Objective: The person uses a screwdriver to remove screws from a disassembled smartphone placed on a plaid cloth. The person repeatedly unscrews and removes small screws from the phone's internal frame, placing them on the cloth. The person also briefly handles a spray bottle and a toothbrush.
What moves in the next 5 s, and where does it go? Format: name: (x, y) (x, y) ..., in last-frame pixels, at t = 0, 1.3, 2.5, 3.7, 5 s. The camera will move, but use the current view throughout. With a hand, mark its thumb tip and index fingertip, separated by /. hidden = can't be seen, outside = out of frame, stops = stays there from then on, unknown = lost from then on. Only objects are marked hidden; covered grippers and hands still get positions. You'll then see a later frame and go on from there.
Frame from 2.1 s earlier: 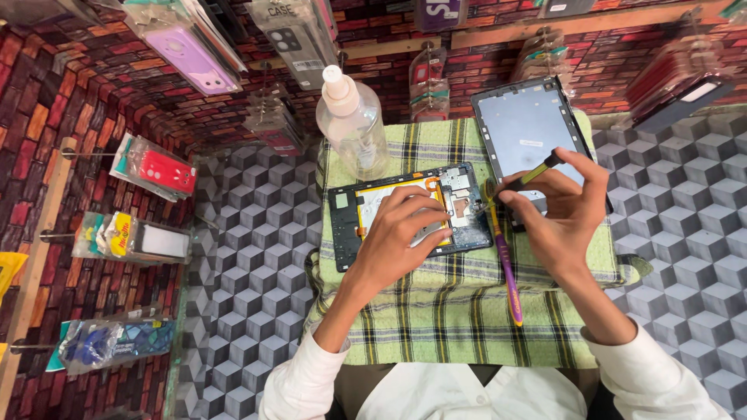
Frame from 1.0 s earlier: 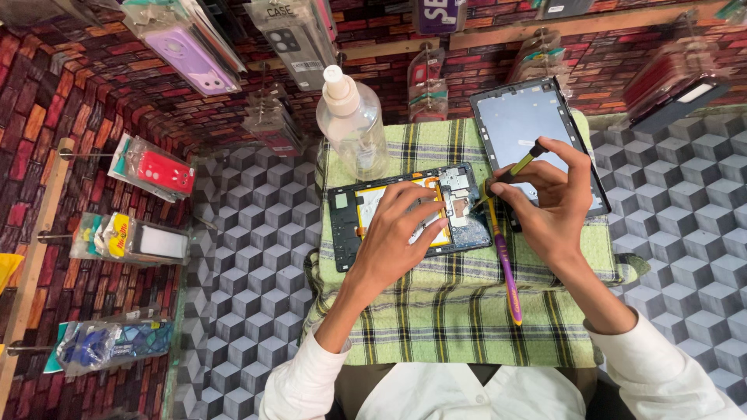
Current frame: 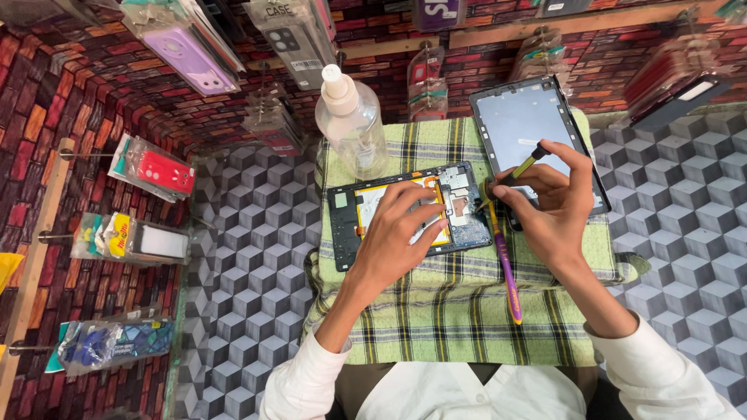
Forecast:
green and black precision screwdriver: (511, 176) (510, 174) (504, 185) (502, 185) (488, 189)
right hand: (501, 186)/(542, 143) (499, 184)/(542, 143) (494, 194)/(532, 159) (494, 194)/(531, 160) (473, 201)/(501, 165)

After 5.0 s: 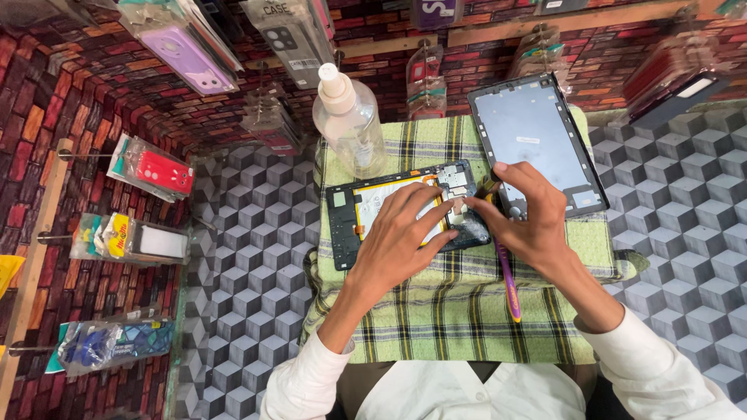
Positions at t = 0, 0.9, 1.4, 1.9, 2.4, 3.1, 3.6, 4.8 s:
green and black precision screwdriver: (487, 188) (487, 185) (487, 178) (492, 185) (494, 184) (494, 182) (537, 169) (574, 163)
left hand: (451, 235)/(452, 201) (441, 224)/(441, 198) (443, 221)/(436, 190) (444, 222)/(428, 182) (443, 221)/(428, 180) (442, 220)/(428, 182) (443, 219)/(431, 183) (443, 220)/(434, 184)
right hand: (472, 200)/(500, 163) (478, 199)/(504, 166) (481, 197)/(502, 156) (471, 195)/(500, 154) (480, 198)/(512, 159) (476, 196)/(508, 156) (520, 175)/(578, 147) (563, 168)/(623, 143)

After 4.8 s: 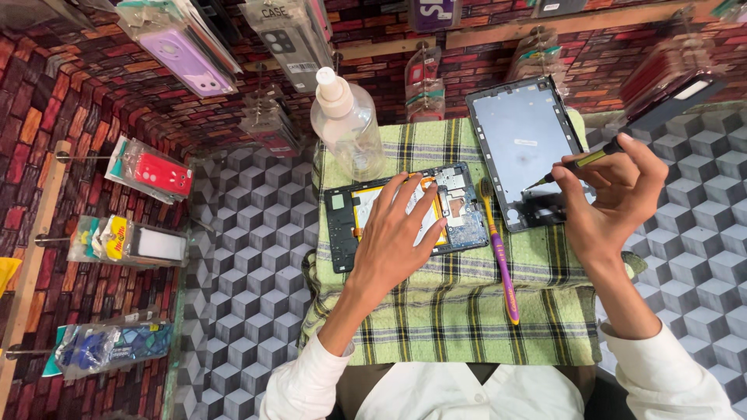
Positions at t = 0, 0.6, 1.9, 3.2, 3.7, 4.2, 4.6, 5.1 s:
green and black precision screwdriver: (572, 166) (498, 163) (480, 180) (479, 184) (478, 186) (478, 186) (496, 176) (488, 180)
left hand: (442, 222)/(433, 187) (446, 226)/(443, 197) (444, 228)/(438, 214) stops
right hand: (561, 170)/(620, 145) (487, 174)/(533, 130) (472, 190)/(512, 142) (472, 194)/(510, 148) (470, 196)/(507, 151) (470, 196)/(509, 152) (483, 186)/(522, 144) (477, 191)/(511, 149)

